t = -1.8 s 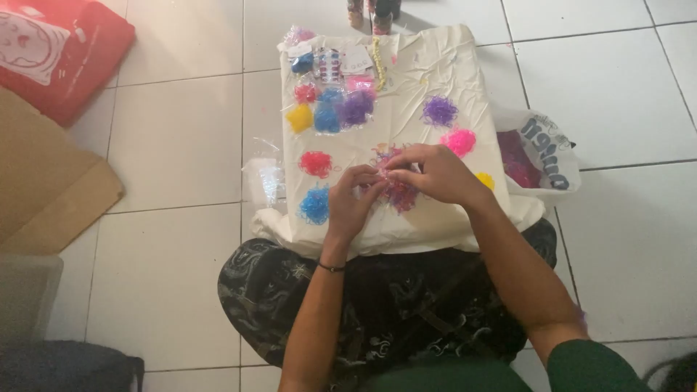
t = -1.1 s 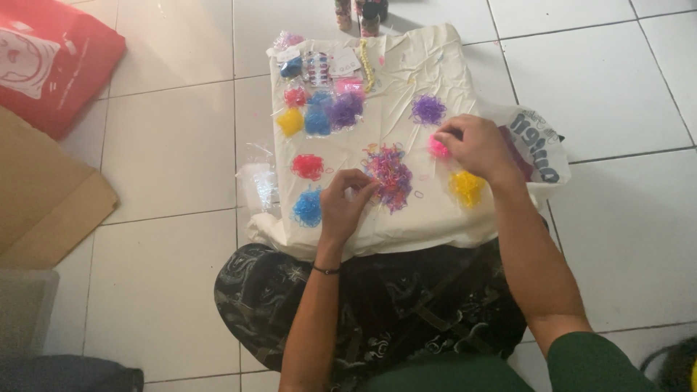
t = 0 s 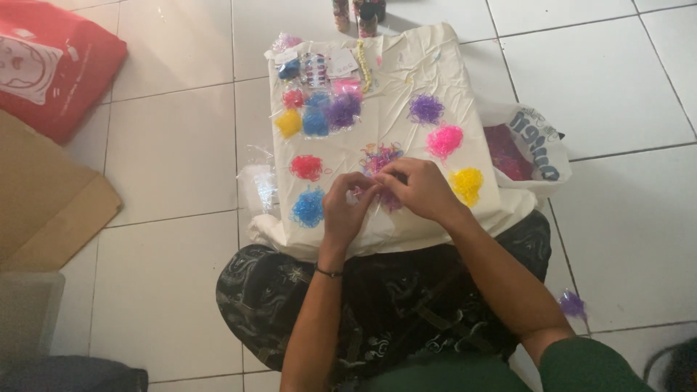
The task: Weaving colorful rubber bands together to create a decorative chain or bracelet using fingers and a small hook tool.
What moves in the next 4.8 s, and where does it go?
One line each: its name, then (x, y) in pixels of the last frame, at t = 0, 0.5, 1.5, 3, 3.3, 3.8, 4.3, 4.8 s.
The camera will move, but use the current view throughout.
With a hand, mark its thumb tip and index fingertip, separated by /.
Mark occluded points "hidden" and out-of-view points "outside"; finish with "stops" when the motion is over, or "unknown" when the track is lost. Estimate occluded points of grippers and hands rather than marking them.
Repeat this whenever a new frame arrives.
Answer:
left hand: (379, 188)/(369, 179) (305, 156)/(303, 148) (385, 193)/(379, 184) (371, 154)/(375, 144) (387, 168)/(387, 159) (379, 163)/(378, 159) (387, 172)/(386, 167) (384, 181)/(385, 177)
right hand: (377, 177)/(377, 177) (406, 155)/(405, 148) (391, 179)/(387, 172) (404, 170)/(397, 159) (404, 169)/(397, 158) (403, 171)/(397, 159) (399, 173)/(398, 156) (402, 172)/(402, 170)

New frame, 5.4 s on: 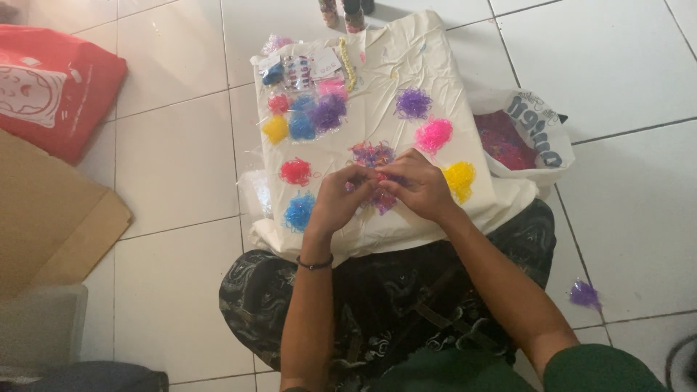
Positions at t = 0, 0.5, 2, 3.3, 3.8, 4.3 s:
left hand: (380, 184)/(380, 177) (373, 179)/(372, 176) (357, 176)/(360, 171) (347, 172)/(352, 171) (361, 185)/(360, 182) (361, 180)/(359, 178)
right hand: (378, 185)/(377, 172) (386, 175)/(386, 168) (369, 165)/(368, 159) (369, 155)/(369, 150) (296, 160)/(290, 164) (375, 124)/(376, 126)

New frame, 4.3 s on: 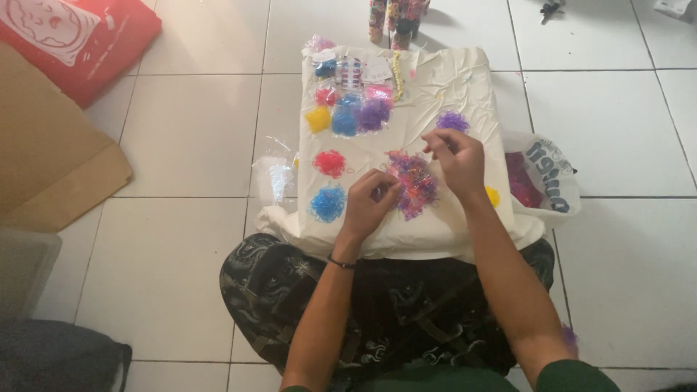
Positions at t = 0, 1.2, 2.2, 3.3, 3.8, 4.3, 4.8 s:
left hand: (402, 184)/(400, 183) (351, 158)/(344, 145) (422, 190)/(416, 163) (427, 184)/(424, 161) (418, 176)/(418, 170) (410, 177)/(414, 160) (390, 168)/(400, 156)
right hand: (426, 135)/(424, 137) (440, 167)/(439, 170) (441, 166)/(438, 160) (445, 162)/(439, 158) (448, 161)/(441, 158) (449, 162)/(444, 158) (416, 175)/(422, 159)

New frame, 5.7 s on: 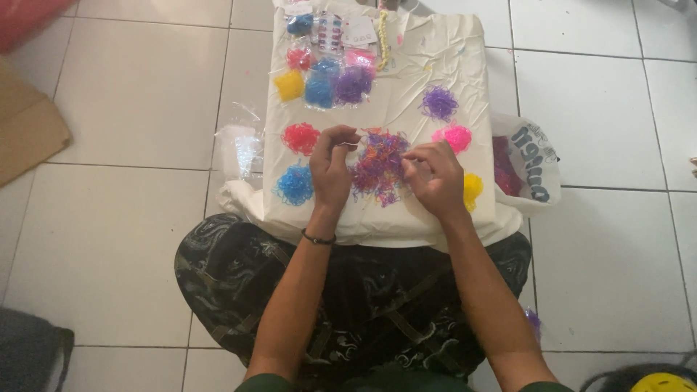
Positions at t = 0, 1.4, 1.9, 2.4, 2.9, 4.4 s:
left hand: (342, 146)/(353, 129) (382, 155)/(385, 151) (383, 157)/(383, 142) (383, 153)/(381, 128) stops
right hand: (405, 160)/(405, 158) (409, 159)/(404, 156) (398, 155)/(399, 128) (406, 156)/(412, 115) (416, 152)/(415, 131) (415, 88)/(415, 84)

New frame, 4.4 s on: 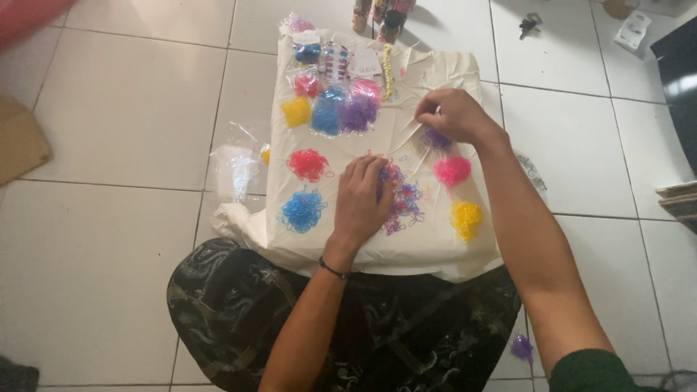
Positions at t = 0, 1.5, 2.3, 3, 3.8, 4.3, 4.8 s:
left hand: (389, 182)/(387, 162) (389, 180)/(386, 161) (387, 181)/(386, 160) (388, 182)/(389, 164) (391, 181)/(388, 165) (387, 180)/(386, 165) (401, 210)/(410, 179)
right hand: (419, 121)/(418, 116) (403, 122)/(400, 113) (405, 151)/(399, 144) (419, 154)/(425, 151) (431, 190)/(426, 183) (440, 191)/(444, 187) (437, 219)/(435, 211)

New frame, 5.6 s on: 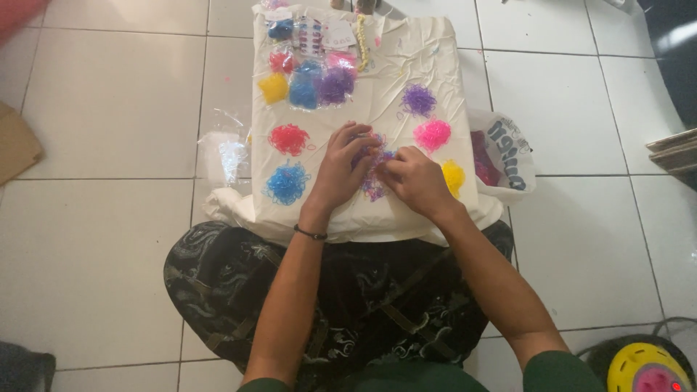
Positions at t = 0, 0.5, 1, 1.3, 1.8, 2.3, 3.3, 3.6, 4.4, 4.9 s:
left hand: (372, 158)/(380, 144) (379, 158)/(383, 148) (389, 163)/(385, 157) (387, 162)/(385, 157) (383, 157)/(383, 152) (378, 153)/(379, 151) (382, 156)/(383, 151) (379, 154)/(382, 151) (385, 162)/(387, 154) (386, 162)/(386, 155)
right hand: (379, 176)/(387, 174) (392, 167)/(392, 164) (386, 161)/(384, 160) (388, 155)/(385, 153) (398, 151)/(397, 150) (456, 173)/(452, 167) (382, 160)/(381, 155) (390, 161)/(388, 158) stops

